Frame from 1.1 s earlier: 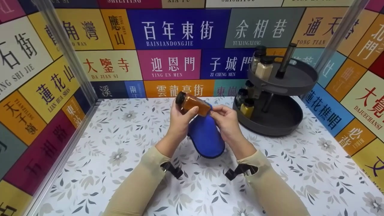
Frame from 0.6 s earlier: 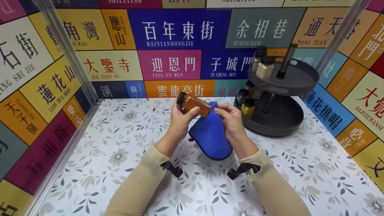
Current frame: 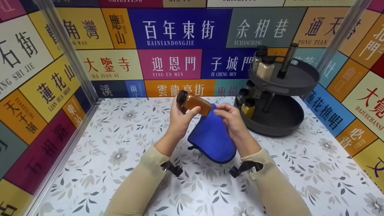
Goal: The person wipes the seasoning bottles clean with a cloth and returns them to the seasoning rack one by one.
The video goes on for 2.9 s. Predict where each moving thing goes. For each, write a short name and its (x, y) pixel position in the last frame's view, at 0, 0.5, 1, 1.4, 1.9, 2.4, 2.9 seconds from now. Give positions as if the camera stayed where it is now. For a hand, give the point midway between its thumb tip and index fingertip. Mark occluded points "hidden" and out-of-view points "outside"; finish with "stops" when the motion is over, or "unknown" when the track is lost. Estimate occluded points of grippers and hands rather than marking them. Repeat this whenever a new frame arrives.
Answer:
orange-brown spice bottle with black cap: (194, 104) (194, 104) (198, 107) (225, 110) (248, 104) (254, 109) (256, 110)
blue cleaning cloth: (212, 137) (209, 139) (205, 144) stops
left hand: (197, 96) (197, 97) (202, 104) (230, 107) (252, 101) (259, 106) (260, 110)
right hand: (218, 107) (214, 111) (233, 119) (265, 122) stops

